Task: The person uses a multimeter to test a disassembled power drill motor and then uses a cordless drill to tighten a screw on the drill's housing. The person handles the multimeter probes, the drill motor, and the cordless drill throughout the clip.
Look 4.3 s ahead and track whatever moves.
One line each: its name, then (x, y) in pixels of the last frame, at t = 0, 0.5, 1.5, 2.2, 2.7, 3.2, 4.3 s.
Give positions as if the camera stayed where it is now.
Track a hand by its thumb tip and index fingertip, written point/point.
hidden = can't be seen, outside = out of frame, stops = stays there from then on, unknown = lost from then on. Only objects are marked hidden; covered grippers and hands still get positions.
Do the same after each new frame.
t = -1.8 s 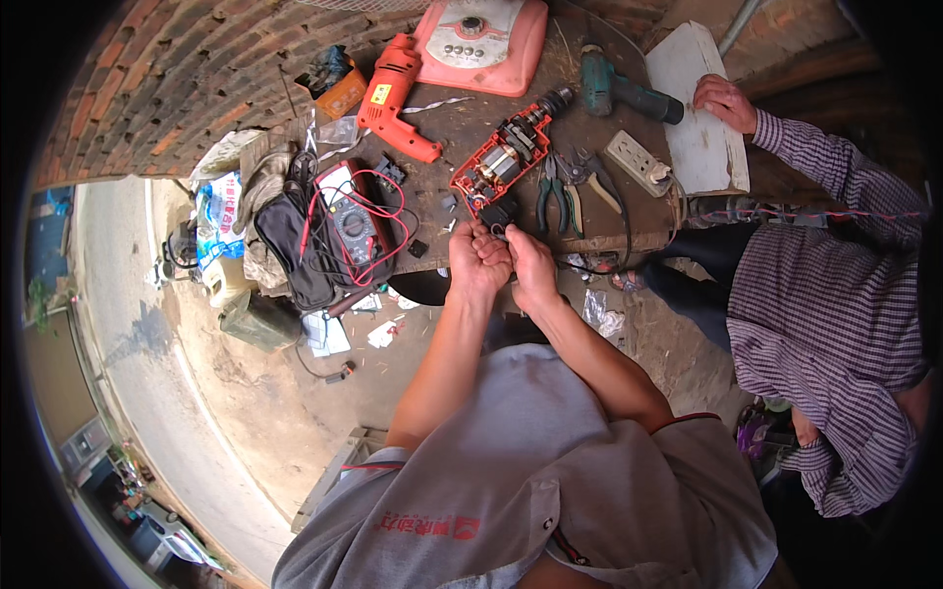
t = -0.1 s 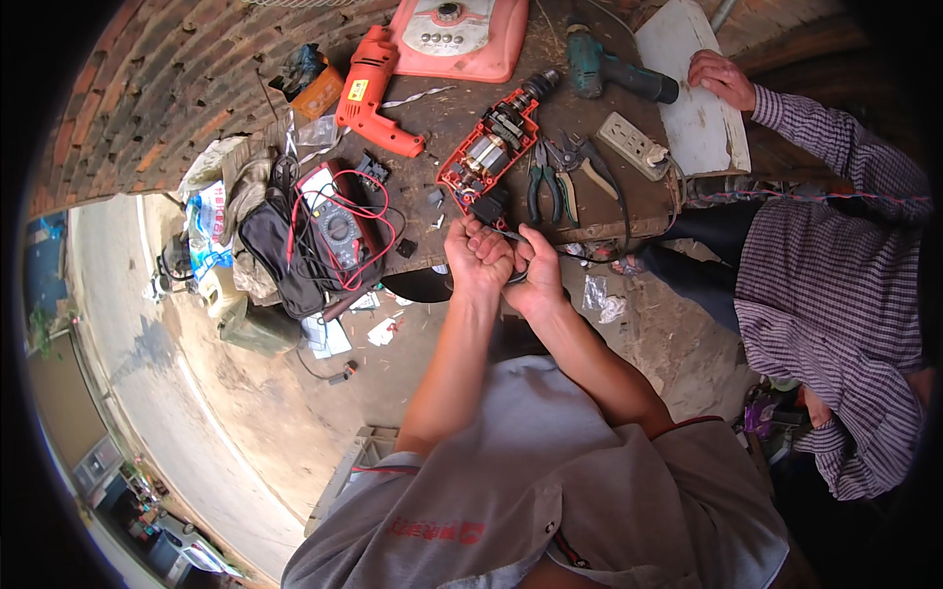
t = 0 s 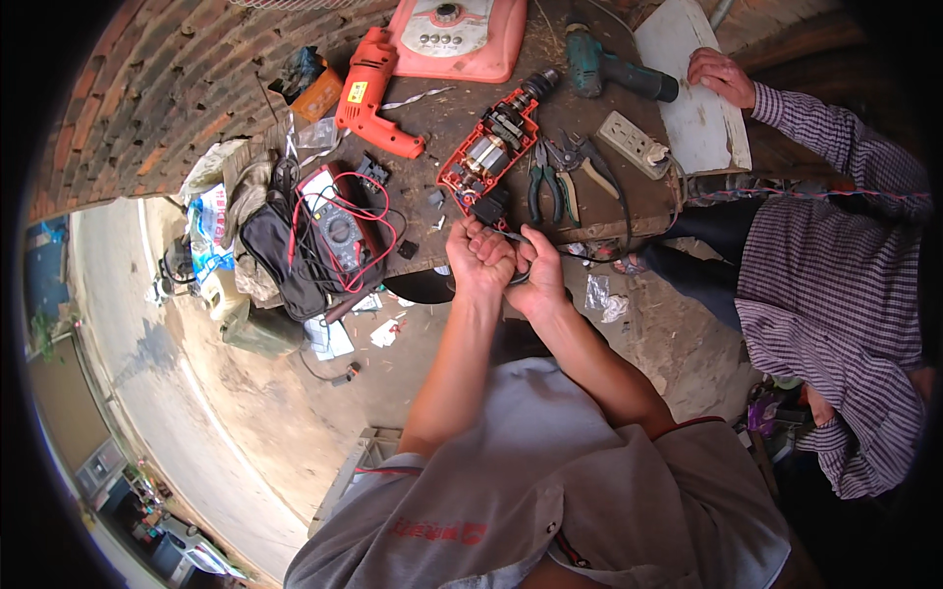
black power cord with plug: (523, 275) (518, 276) (506, 247) (527, 268) (499, 265) stops
left hand: (468, 214)/(466, 233) (465, 210)/(470, 224) (456, 219)/(466, 220) (463, 240)/(481, 230) (462, 223)/(470, 223) (459, 220)/(464, 215) (462, 205)/(464, 204)
right hand: (529, 225)/(534, 252) (525, 224)/(532, 254) (514, 229)/(528, 260) (525, 237)/(530, 264) (502, 252)/(503, 266) (502, 256)/(518, 286) (510, 260)/(523, 297)

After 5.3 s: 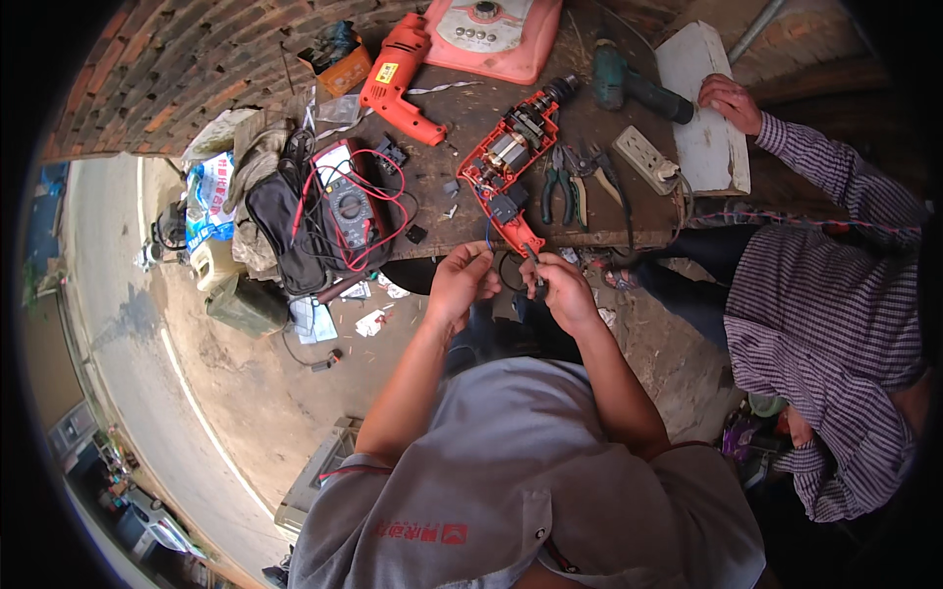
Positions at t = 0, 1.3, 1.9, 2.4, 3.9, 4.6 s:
left hand: (487, 252)/(492, 252) (515, 261)/(519, 261) (514, 244)/(517, 254) (498, 222)/(504, 226) stops
right hand: (541, 268)/(527, 269) (528, 266)/(525, 261) (532, 269)/(523, 272) (535, 277)/(525, 290) (540, 282)/(545, 278) (548, 275)/(543, 279)

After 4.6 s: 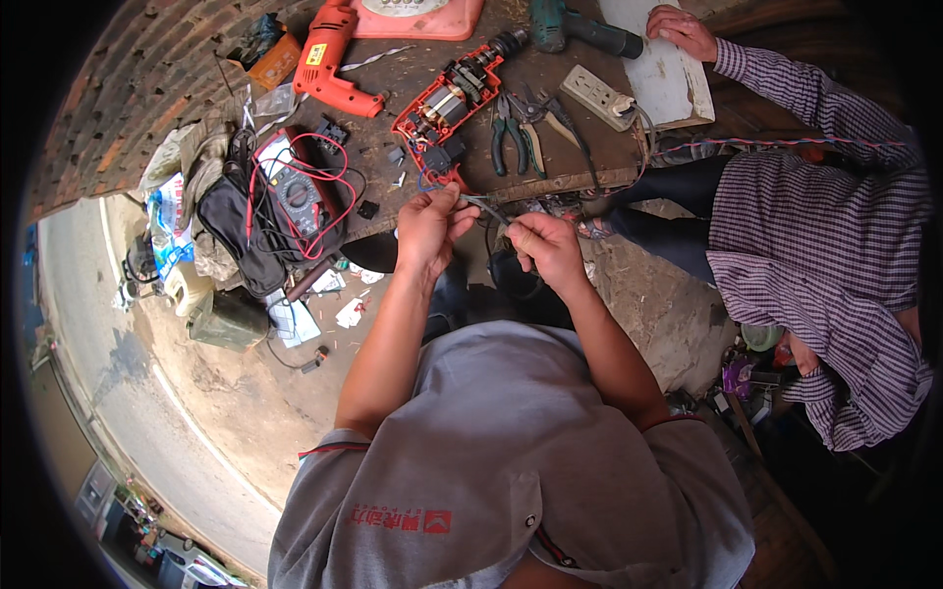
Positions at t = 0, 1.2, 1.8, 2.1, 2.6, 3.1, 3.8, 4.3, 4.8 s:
black power cord with plug: (497, 215) (479, 224) (443, 241) (434, 238) (436, 240) (462, 239) (474, 242) (476, 251) (474, 262)
yellow-handled pliers: (542, 121) (542, 121) (536, 124) (536, 110) (551, 112) (534, 248) (498, 262) (495, 257) (493, 242)
left hand: (451, 182)/(457, 193) (482, 241)/(491, 235) (442, 256)/(452, 259) (430, 254)/(442, 255) (439, 256)/(450, 257) (465, 260)/(471, 257) (469, 266)/(463, 268) (473, 267)/(468, 261) (469, 270)/(476, 263)
right hand: (511, 229)/(507, 233) (495, 241)/(492, 234) (530, 152)/(545, 135) (532, 126)/(544, 120) (537, 129)/(539, 129) (542, 272)/(528, 232) (501, 285)/(496, 258) (507, 279)/(500, 263) (499, 272)/(488, 264)

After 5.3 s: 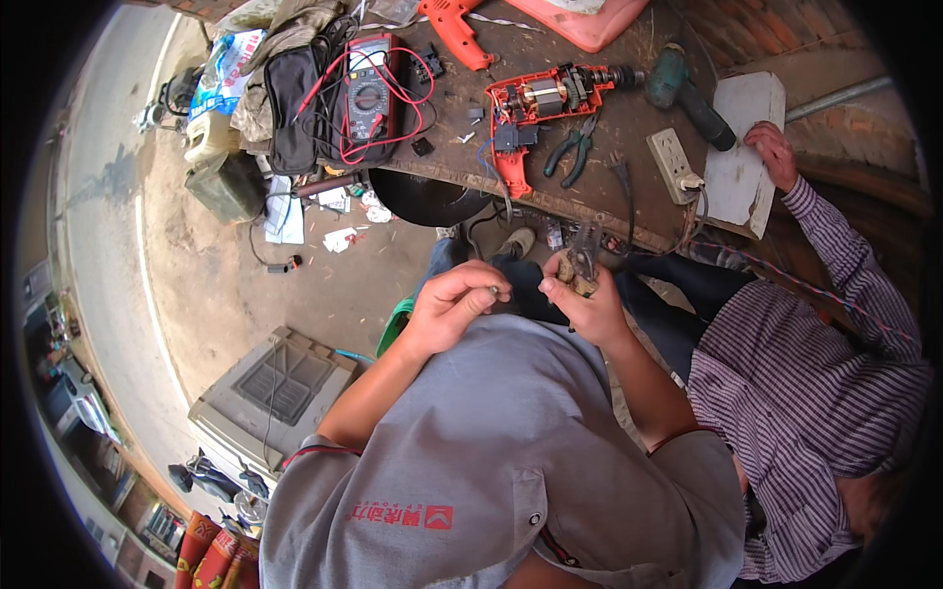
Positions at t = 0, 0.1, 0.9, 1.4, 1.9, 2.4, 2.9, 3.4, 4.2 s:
black power cord with plug: (494, 292) (501, 292) (501, 302) (414, 236) (389, 234) (273, 232) (252, 278) (262, 275) (336, 249)
yellow-handled pliers: (581, 265) (592, 273) (635, 154) (610, 148) stops
red and black multimeter probes: (311, 96) (311, 96) (311, 96) (311, 96) (311, 96) (311, 96) (346, 65) (316, 65) (360, 206)
left hand: (490, 295)/(502, 289) (498, 296)/(511, 288) (495, 313)/(501, 304) (400, 251)/(416, 262) (372, 246)/(390, 259) (267, 245)/(285, 233) (247, 288)/(266, 279) (276, 280)/(277, 273) (367, 253)/(359, 245)
right hand: (545, 289)/(547, 272) (545, 295)/(551, 276) (615, 179)/(639, 167) (626, 186)/(645, 174) (621, 195)/(640, 194) (292, 214)/(302, 207) (333, 70)/(359, 62) (307, 71)/(315, 76) (353, 222)/(362, 214)

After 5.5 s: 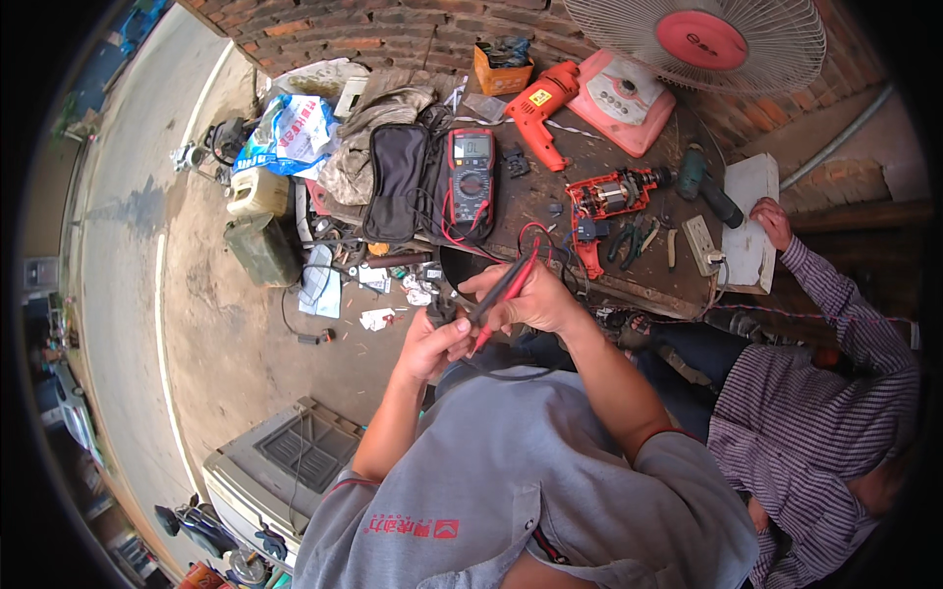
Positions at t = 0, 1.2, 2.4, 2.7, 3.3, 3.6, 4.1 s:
black power cord with plug: (445, 314) (465, 356) (480, 381) (485, 380) stops
red and black multimeter probes: (502, 293) (568, 324) (550, 336) (544, 339) (541, 341) (545, 341) (551, 339)
left hand: (461, 320)/(468, 326) (481, 372)/(479, 332) (473, 381)/(498, 365) (479, 378)/(501, 364) stops
right hand: (484, 313)/(469, 294) (592, 299)/(566, 286) (545, 334)/(525, 325) (536, 346)/(522, 336) stops

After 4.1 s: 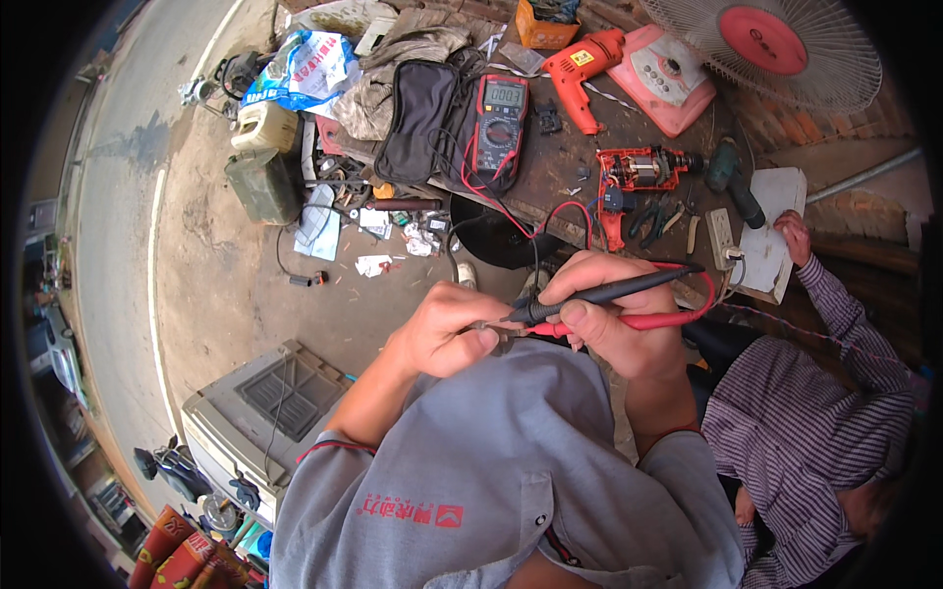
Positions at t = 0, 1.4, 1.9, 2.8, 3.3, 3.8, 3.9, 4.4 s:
black power cord with plug: (498, 336) (503, 327) (502, 329) (507, 332) (507, 330) (500, 329) (498, 327) (479, 322)
red and black multimeter probes: (598, 308) (598, 313) (599, 318) (606, 325) (606, 322) (595, 314) (592, 311) (571, 298)
left hand: (491, 335)/(514, 324) (496, 329)/(521, 315) (493, 328)/(519, 314) (499, 330)/(522, 318) (500, 328)/(523, 317) (494, 328)/(517, 313) (492, 326)/(514, 311) (472, 318)/(494, 308)
right hand: (565, 310)/(556, 299) (567, 310)/(562, 301) (564, 315)/(560, 308) (576, 320)/(567, 312) (575, 316)/(568, 311) (563, 309)/(556, 304) (560, 307)/(553, 302) (547, 289)/(535, 284)

